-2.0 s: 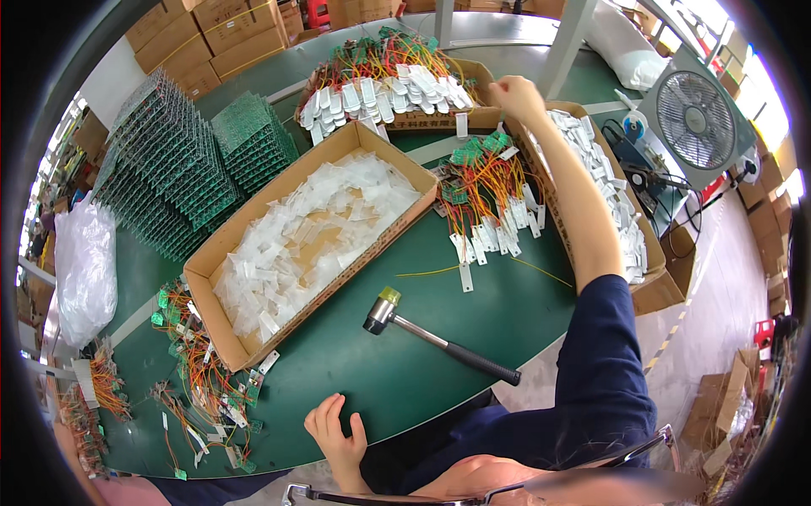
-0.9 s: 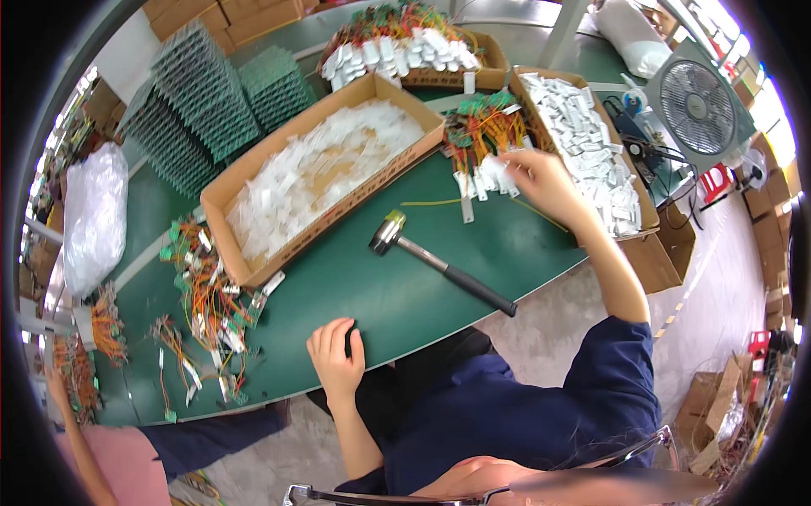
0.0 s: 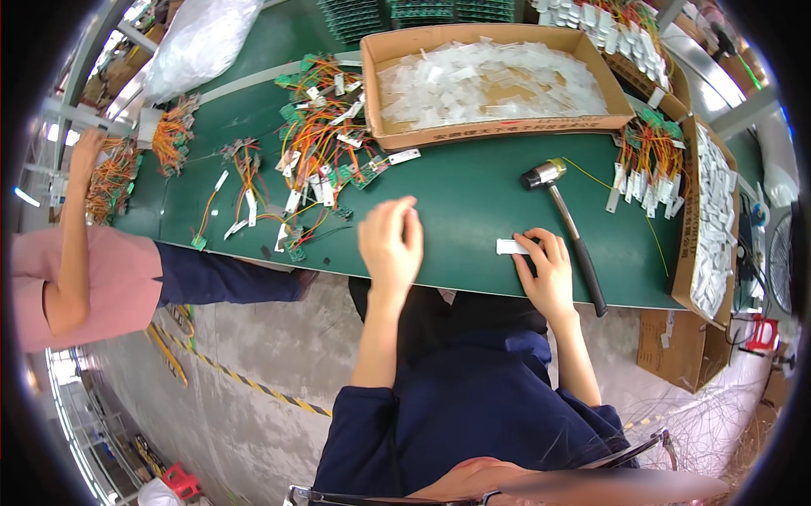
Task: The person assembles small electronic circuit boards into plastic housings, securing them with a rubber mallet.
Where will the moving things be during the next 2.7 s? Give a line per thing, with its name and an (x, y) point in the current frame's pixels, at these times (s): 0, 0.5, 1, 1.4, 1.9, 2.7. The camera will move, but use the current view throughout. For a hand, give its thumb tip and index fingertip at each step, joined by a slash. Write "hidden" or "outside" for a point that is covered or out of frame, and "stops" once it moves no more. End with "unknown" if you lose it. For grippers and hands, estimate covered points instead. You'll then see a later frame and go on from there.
small circuit board with wires and LED strip: hidden (339, 161) (271, 116) (388, 167) (419, 208) (423, 240)
left hand: (414, 213)/(411, 200) (342, 176)/(333, 161) (255, 125)/(250, 102) (359, 196)/(344, 157) (361, 211)/(349, 196) (493, 247)/(495, 240)

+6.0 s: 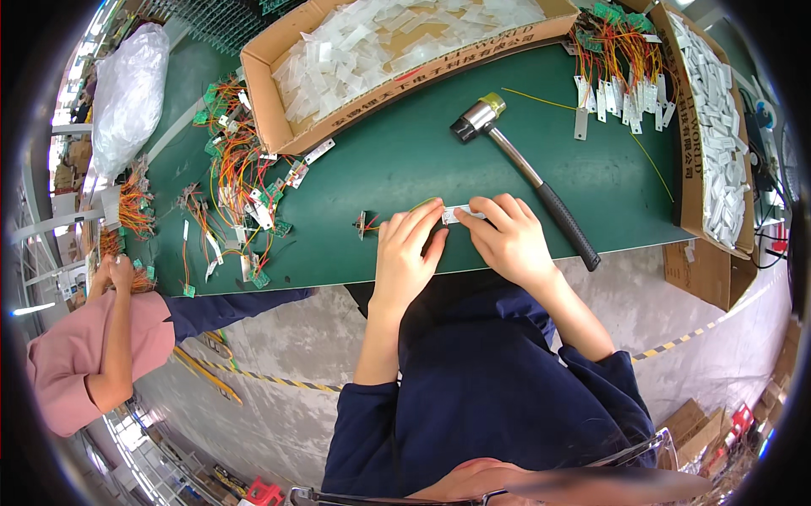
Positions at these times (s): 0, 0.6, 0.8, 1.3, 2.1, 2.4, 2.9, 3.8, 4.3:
small circuit board with wires and LED strip: (380, 225) (375, 219) (374, 217) (374, 218) (375, 213) (379, 210) (388, 207) (377, 211) (377, 212)
translucent plastic cover: hidden hidden hidden hidden hidden hidden (366, 52) (518, 206) (471, 211)
right hand: (477, 230)/(463, 213) (477, 231)/(463, 214) (476, 231)/(462, 214) (476, 232)/(462, 215) (482, 221)/(475, 211) (417, 74)/(408, 65) (361, 63)/(373, 52) (525, 221)/(522, 200) (475, 222)/(468, 206)

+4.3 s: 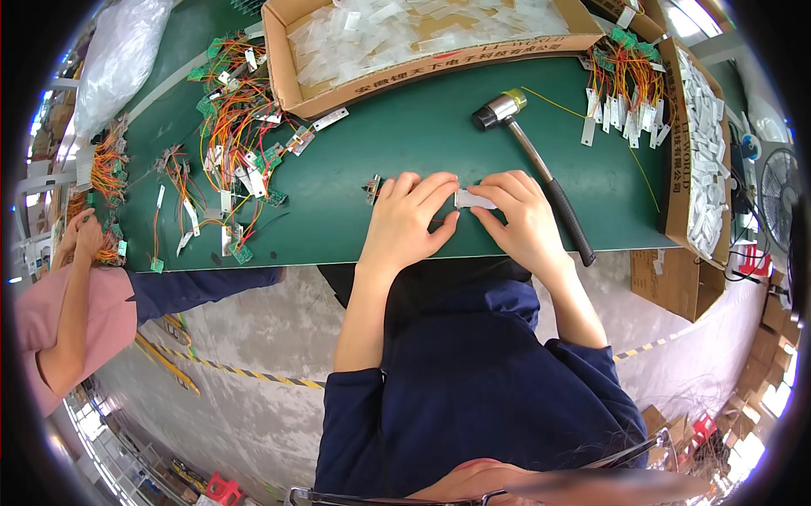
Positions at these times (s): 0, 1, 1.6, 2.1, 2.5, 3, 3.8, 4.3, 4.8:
rubber mallet with black handle: (535, 161) (535, 161) (549, 165) (535, 244) (510, 245) (541, 164) (544, 174) stops
white plastic housing: (475, 200) (478, 200) (477, 198) (476, 196) (484, 194) (475, 197) (476, 190) hidden outside
small circuit board with wires and LED strip: (379, 191) (381, 190) (380, 187) (379, 185) (381, 183) (379, 184) (427, 175) (534, 6) outside
translucent plastic cover: (478, 199) (478, 200) (478, 198) (477, 196) (487, 194) (476, 197) (477, 191) hidden outside
right hand: (480, 211)/(476, 193) (487, 210)/(484, 189) (568, 226)/(575, 196) (558, 300)/(564, 263) (541, 298)/(541, 260) (566, 222)/(576, 199) (489, 203)/(484, 187) unknown

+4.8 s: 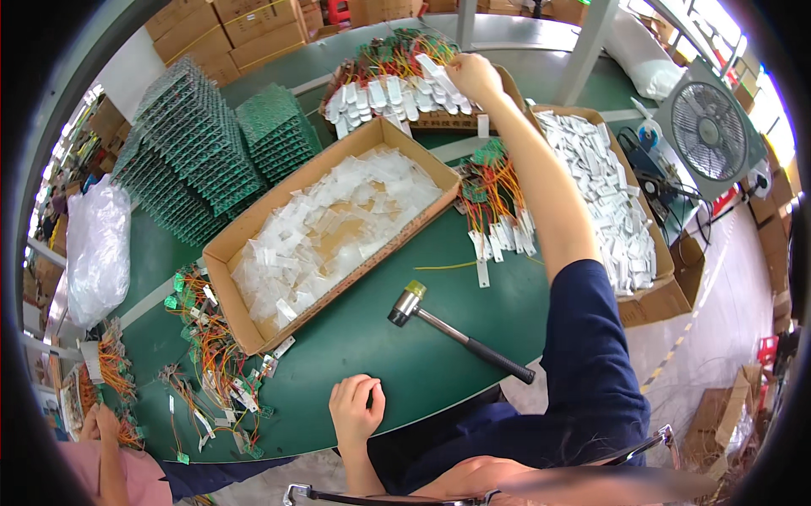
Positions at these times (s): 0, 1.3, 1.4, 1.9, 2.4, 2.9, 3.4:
white plastic housing: hidden (522, 230) (460, 337) (397, 384) (396, 384) (398, 382) (406, 383)
small circuit board with wires and LED strip: (276, 353) (276, 353) (276, 353) (275, 351) (238, 361) (236, 390) (338, 399)
left hand: (377, 386)/(376, 383) (376, 378)/(375, 377) (378, 378)/(376, 377) (293, 353)/(287, 346) (230, 355)/(226, 355) (224, 384)/(219, 379) (397, 395)/(395, 388)
right hand: (449, 70)/(452, 70) (520, 245)/(519, 230) (465, 340)/(461, 327) (406, 388)/(396, 382) (406, 389)/(396, 381) (407, 388)/(395, 378) (415, 388)/(401, 366)

